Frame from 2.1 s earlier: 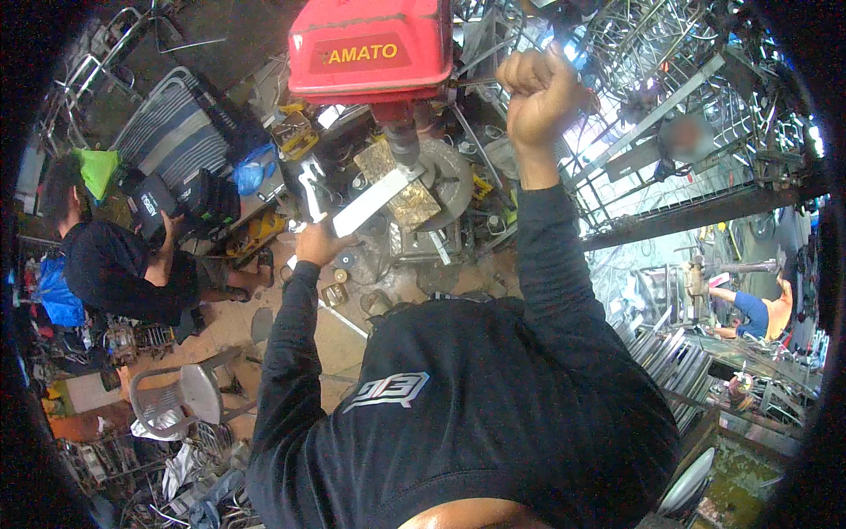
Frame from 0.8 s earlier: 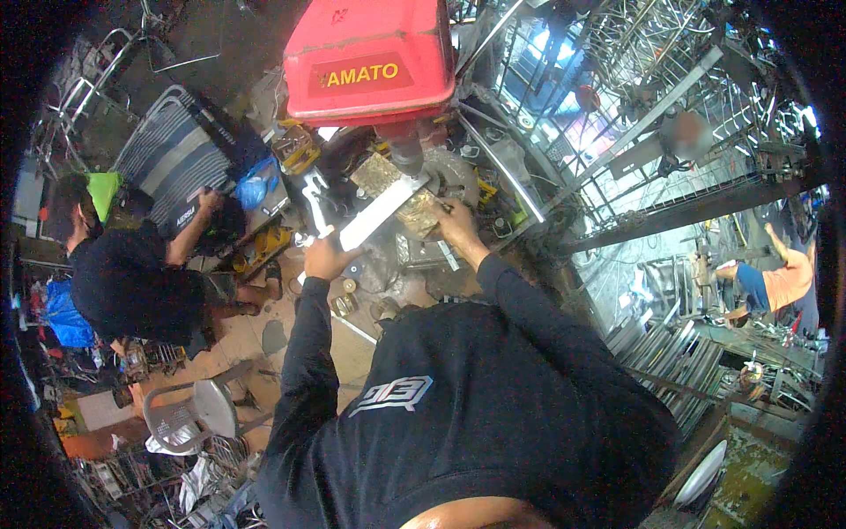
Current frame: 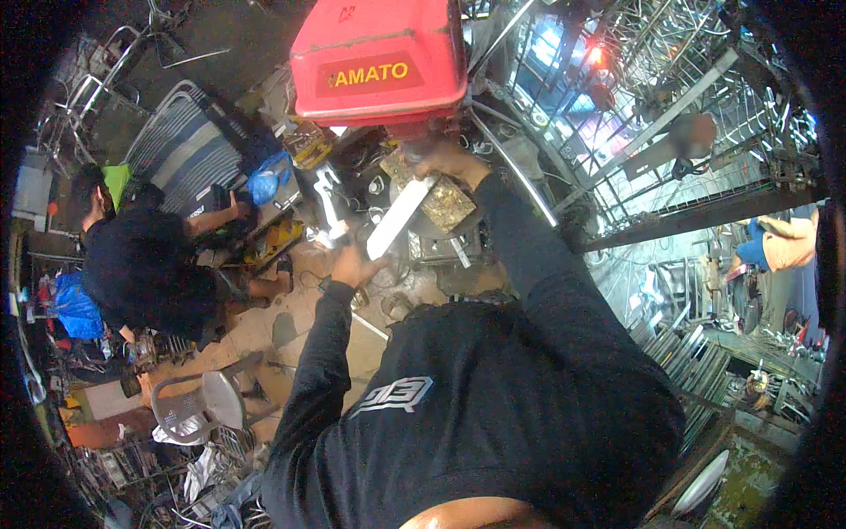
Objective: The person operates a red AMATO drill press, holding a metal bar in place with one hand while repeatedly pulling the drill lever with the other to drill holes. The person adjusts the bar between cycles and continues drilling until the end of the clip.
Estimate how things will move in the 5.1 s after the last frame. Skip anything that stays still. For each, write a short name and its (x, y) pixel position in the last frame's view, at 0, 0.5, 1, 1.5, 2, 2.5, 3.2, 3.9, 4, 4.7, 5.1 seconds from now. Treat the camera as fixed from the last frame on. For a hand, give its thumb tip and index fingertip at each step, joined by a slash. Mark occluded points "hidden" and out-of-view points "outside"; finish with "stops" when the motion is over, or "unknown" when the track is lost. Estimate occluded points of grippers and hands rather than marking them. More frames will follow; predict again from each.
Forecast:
flat metal bar: (387, 234) (376, 223) (376, 228) (384, 233) (381, 231) (374, 221) (377, 235) (380, 229) (379, 230) (371, 220) (378, 225)
drill press feed lever: (477, 93) (477, 93) (521, 109) (492, 54) (498, 97) (498, 98) (496, 92) (496, 92) (529, 83) (498, 70) (482, 90)
left hand: (380, 258)/(363, 240) (373, 250)/(355, 235) (377, 251)/(358, 235) (383, 253)/(362, 237) (382, 255)/(366, 238) (367, 243)/(351, 229) (382, 253)/(362, 234) (379, 252)/(361, 235) (379, 253)/(361, 235) (369, 242)/(348, 234) (373, 249)/(356, 237)
right hand: (409, 176)/(403, 152) (562, 102)/(549, 84) (602, 89)/(536, 97) outside (588, 73)/(560, 113) (576, 65)/(558, 108) (434, 180)/(452, 161) (574, 100)/(553, 84) (613, 80)/(588, 48) outside/(565, 32) (550, 139)/(547, 134)

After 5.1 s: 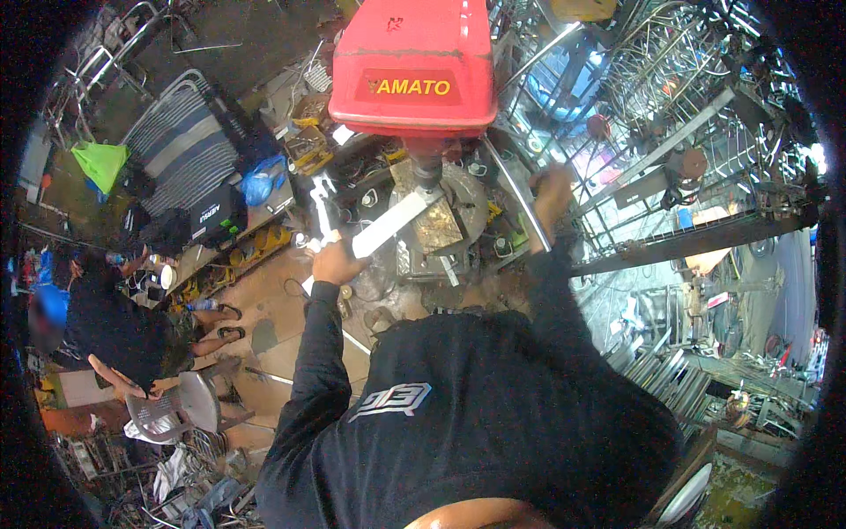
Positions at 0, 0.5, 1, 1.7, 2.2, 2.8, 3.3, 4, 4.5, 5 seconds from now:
flat metal bar: (374, 237) (368, 240) (377, 237) (369, 236) (369, 235) (366, 233) (361, 220) (365, 226) (365, 232) (358, 229)
drill press feed lever: (502, 112) (502, 112) (535, 115) (510, 89) (511, 102) (514, 119) (514, 106) (510, 106) (533, 118) (533, 118)
left hand: (367, 261)/(350, 247) (362, 260)/(347, 248) (373, 263)/(361, 238) (368, 260)/(345, 241) (363, 258)/(342, 237) (360, 255)/(340, 240) (350, 240)/(333, 225) (357, 249)/(338, 241) (361, 252)/(341, 233) (348, 253)/(337, 240)
right hand: (550, 166)/(548, 161) (406, 178)/(403, 164) (602, 106)/(563, 92) (576, 22)/(561, 56) (586, 38)/(565, 70) (595, 92)/(562, 123) (584, 51)/(561, 84) (580, 48)/(557, 83) (515, 137)/(569, 115) (388, 177)/(395, 171)

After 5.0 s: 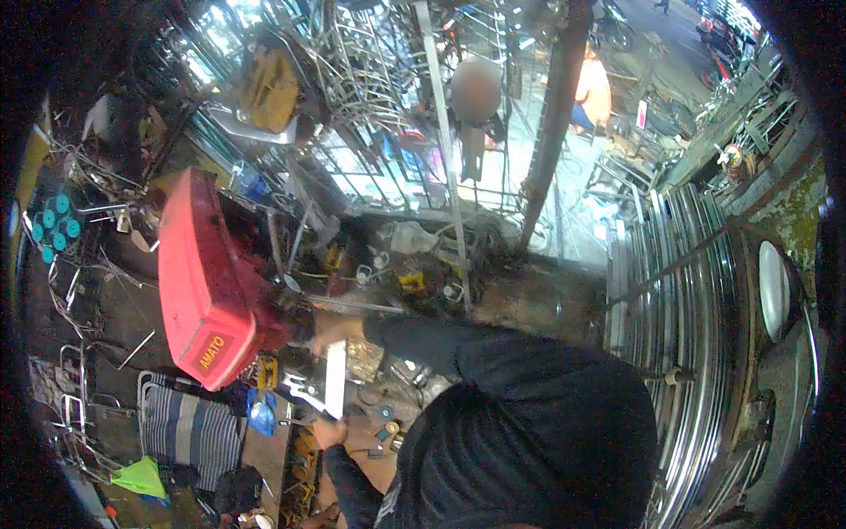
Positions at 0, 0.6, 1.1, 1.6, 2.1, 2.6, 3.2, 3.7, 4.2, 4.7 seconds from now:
drill press feed lever: (296, 272) (296, 272) (278, 231) (284, 287) (284, 287) (284, 287) (289, 276) (296, 256) (365, 258) (298, 279)
right hand: (307, 353)/(308, 343) (353, 349)/(345, 331) (262, 163)/(273, 170) (291, 352)/(294, 313) (304, 357)/(305, 321) (335, 340)/(326, 322) (259, 230)/(280, 261) (268, 206)/(303, 229) (364, 221)/(360, 221) (314, 353)/(303, 338)

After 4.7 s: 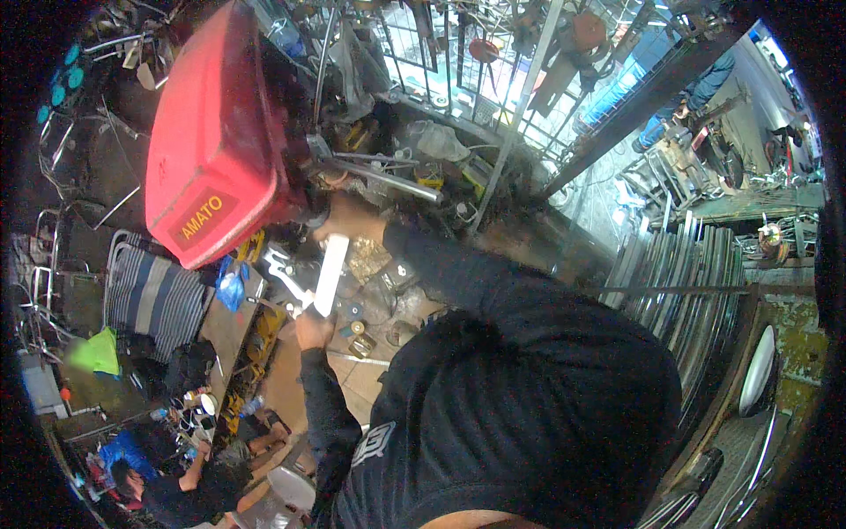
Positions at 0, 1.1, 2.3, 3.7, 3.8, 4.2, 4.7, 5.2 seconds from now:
drill press feed lever: (320, 148) (338, 88) (358, 138) (358, 138) (358, 138) (337, 115) (341, 141) (335, 147)
right hand: (314, 236)/(306, 216) outside/(319, 14) (355, 25)/(356, 25) (383, 14)/(366, 17) (360, 11)/(344, 22) (339, 6)/(367, 56) (378, 58)/(397, 117) (373, 62)/(393, 122)

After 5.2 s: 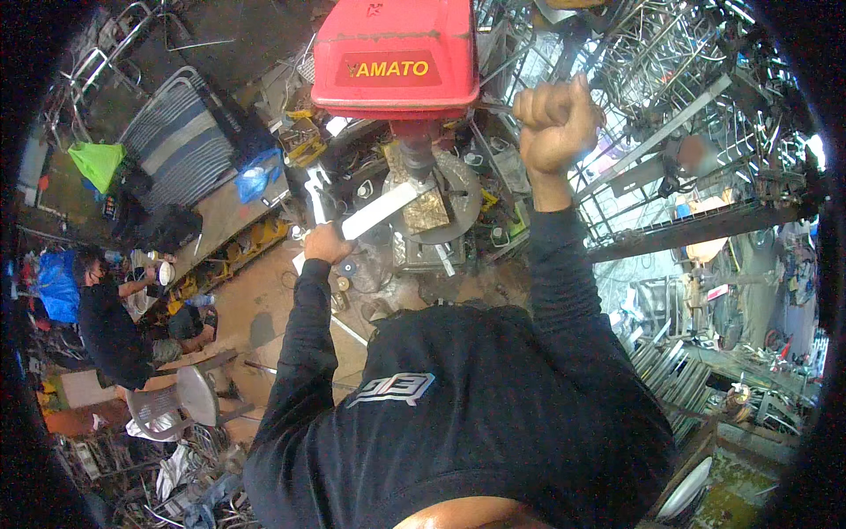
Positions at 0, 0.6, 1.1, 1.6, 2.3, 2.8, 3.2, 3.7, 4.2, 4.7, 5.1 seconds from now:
flat metal bar: (362, 222) (358, 215) (353, 225) (368, 225) (378, 250) (381, 236) (385, 233) (372, 224) stops
drill press feed lever: (498, 107) (495, 92) (495, 92) (495, 92) (495, 92) (504, 56) (505, 98) (504, 110) (496, 106) stops
left hand: (353, 242)/(337, 233) (343, 241)/(333, 226) (345, 245)/(335, 235) (364, 252)/(345, 241) (371, 267)/(368, 270) (381, 255)/(374, 254) (386, 253)/(377, 248) (372, 240)/(362, 236) (373, 242)/(363, 234) (372, 250)/(359, 225) (368, 248)/(358, 220)
right hand: (583, 75)/(563, 121) (547, 72)/(535, 71) (383, 160)/(401, 146) (398, 170)/(429, 134) (559, 101)/(547, 68) (551, 4)/(541, 10) (603, 63)/(576, 101) (596, 94)/(569, 133) (523, 9)/(531, 13) (393, 160)/(421, 136) (419, 173)/(418, 150)

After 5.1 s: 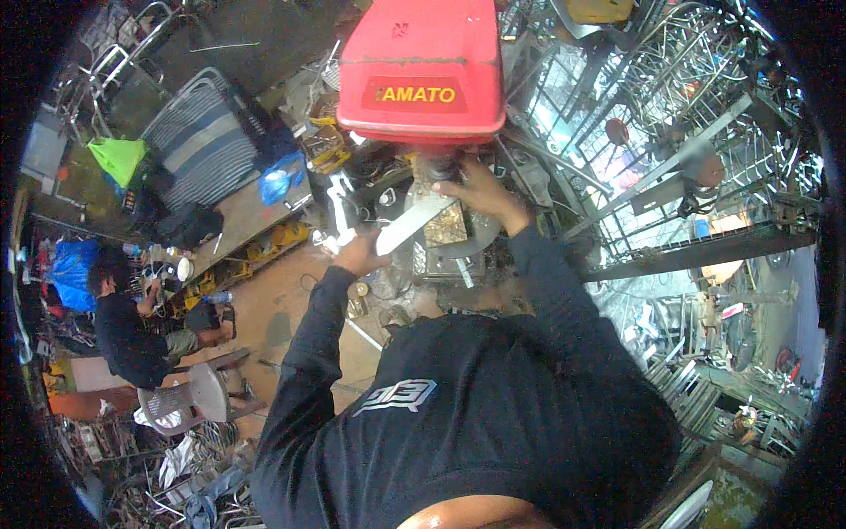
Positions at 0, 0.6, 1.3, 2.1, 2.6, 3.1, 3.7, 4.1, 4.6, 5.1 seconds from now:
drill press feed lever: (518, 128) (532, 71) (524, 106) (523, 109) (523, 111) (523, 110) (524, 138) (523, 103) (514, 126) (514, 126)
right hand: (442, 188)/(441, 164) (581, 28)/(563, 42) (589, 45)/(574, 80) (590, 48)/(575, 87) (590, 58)/(574, 101) (595, 64)/(573, 109) (593, 116)/(565, 152) (574, 47)/(550, 66) (526, 193)/(528, 189) (437, 191)/(434, 177)

